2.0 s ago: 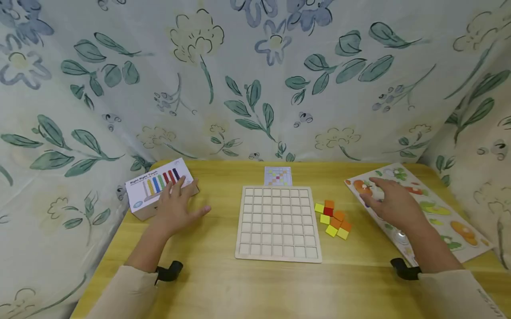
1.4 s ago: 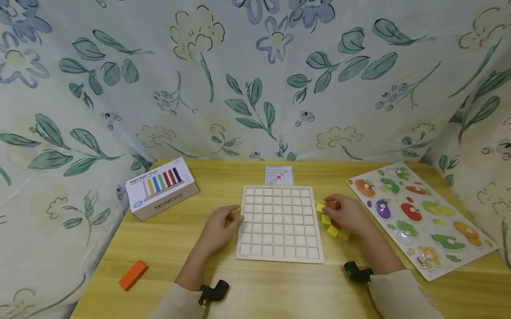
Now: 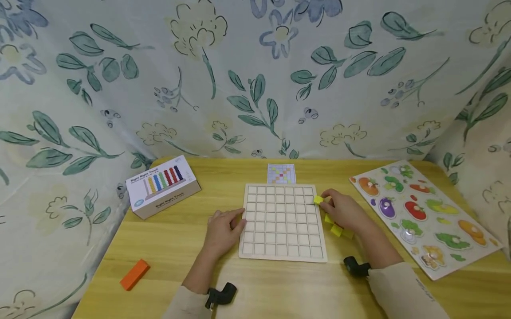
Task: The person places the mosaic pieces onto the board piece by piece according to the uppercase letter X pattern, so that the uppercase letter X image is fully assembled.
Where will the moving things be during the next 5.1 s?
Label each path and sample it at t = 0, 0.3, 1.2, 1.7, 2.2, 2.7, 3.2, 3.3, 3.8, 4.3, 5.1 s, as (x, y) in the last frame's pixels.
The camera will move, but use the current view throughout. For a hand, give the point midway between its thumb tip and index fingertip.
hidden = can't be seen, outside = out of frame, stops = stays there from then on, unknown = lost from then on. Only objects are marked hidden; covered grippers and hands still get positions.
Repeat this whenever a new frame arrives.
yellow square tile: (319, 199) (300, 199) (263, 198) stops
orange square tile: (336, 202) (336, 202) (336, 202) (336, 202) (336, 202) (336, 202) (336, 202) (336, 201) (337, 201) (338, 200) (305, 197)
right hand: (325, 202) (307, 200) (268, 198) (266, 198) (266, 198) (278, 197) (327, 194) (335, 197) (344, 204) (344, 204) (312, 199)

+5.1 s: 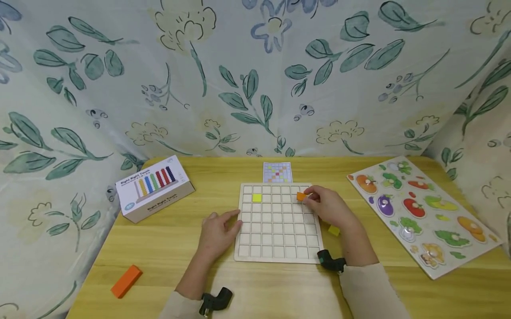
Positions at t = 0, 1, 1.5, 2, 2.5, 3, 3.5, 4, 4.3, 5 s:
yellow square tile: (327, 217) (327, 217) (327, 217) (327, 217) (328, 218) (326, 213) (327, 213) (327, 210) (326, 209) (297, 209)
right hand: (309, 198) (302, 198) (308, 194) (328, 192) (333, 213) (331, 216) (334, 216) (334, 213) (333, 212) (304, 211)

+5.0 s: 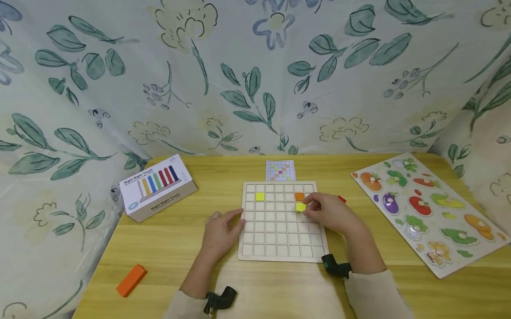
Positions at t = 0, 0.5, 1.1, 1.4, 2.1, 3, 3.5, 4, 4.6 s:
yellow square tile: (301, 207) (276, 207) (270, 206) stops
orange square tile: (346, 213) (346, 213) (346, 213) (346, 213) hidden (346, 209) (347, 208) (346, 208) (319, 208)
right hand: (308, 210) (284, 211) (276, 207) (283, 205) (332, 203) (353, 207) (353, 212) (352, 211) (326, 211)

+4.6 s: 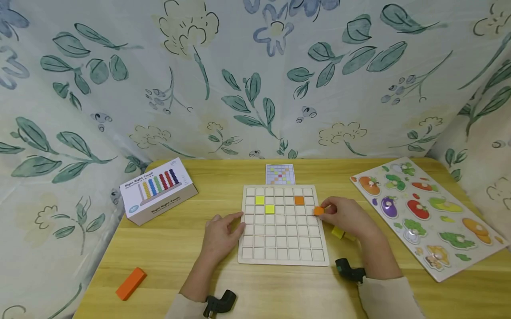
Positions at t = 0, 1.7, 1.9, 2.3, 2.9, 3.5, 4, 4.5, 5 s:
orange square tile: (319, 211) (290, 210) stops
right hand: (325, 214) (300, 210) (305, 209) (298, 217) (299, 212) (328, 204) (344, 207) (344, 207) (338, 205)

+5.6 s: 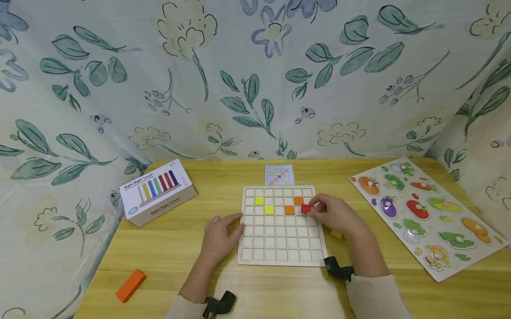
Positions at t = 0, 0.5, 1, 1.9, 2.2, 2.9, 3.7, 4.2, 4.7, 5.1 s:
red square tile: (306, 209) (287, 216) (281, 219) stops
orange square tile: (342, 224) (342, 224) (342, 224) (342, 224) (342, 224) (342, 223) (337, 219) (313, 218) (281, 230) (271, 232)
right hand: (313, 211) (295, 219) (288, 223) (294, 217) (309, 210) (344, 223) (343, 221) (320, 221) (289, 234) (279, 235)

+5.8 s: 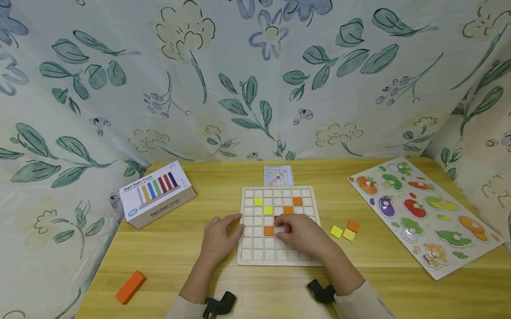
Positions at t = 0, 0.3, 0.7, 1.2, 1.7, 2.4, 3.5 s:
yellow square tile: (336, 231) (336, 231) (336, 231) (335, 229) (335, 227) (317, 221) (291, 230)
right hand: (280, 232) (296, 223) (325, 215) (341, 228) (339, 229) (324, 223) (297, 234)

